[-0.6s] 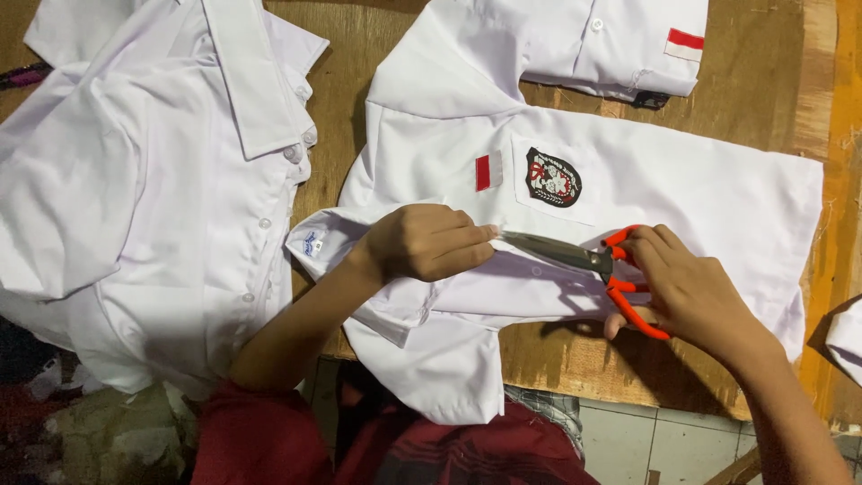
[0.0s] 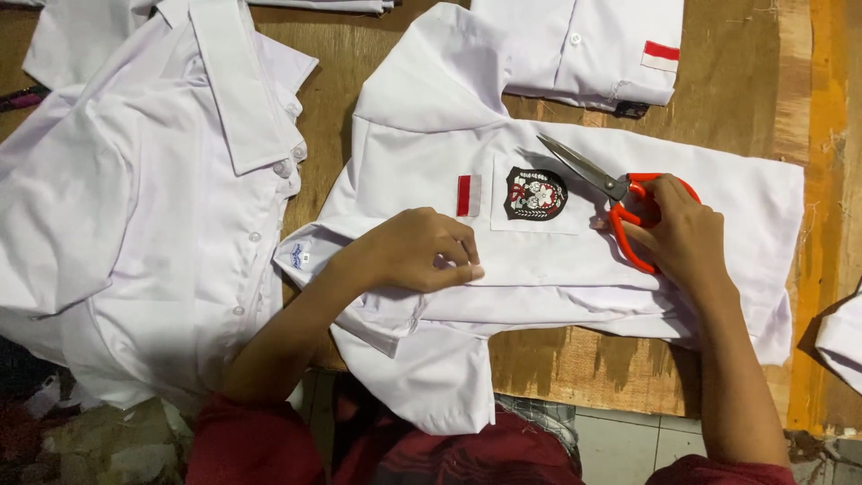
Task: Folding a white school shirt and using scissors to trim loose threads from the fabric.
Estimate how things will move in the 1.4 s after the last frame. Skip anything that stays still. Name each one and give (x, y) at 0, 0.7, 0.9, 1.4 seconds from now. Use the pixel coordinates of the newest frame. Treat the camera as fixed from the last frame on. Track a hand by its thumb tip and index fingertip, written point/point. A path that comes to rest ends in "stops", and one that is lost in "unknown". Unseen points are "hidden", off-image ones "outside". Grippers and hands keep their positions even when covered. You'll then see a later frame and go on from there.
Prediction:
orange-handled scissors: (617, 189) (618, 188) (621, 186) (634, 181)
left hand: (482, 273)/(463, 281) (479, 205)/(462, 230) (470, 199)/(465, 234) (501, 248)/(487, 231)
right hand: (613, 219)/(646, 203) (619, 215)/(644, 193) (626, 217)/(651, 200) (636, 212)/(661, 197)

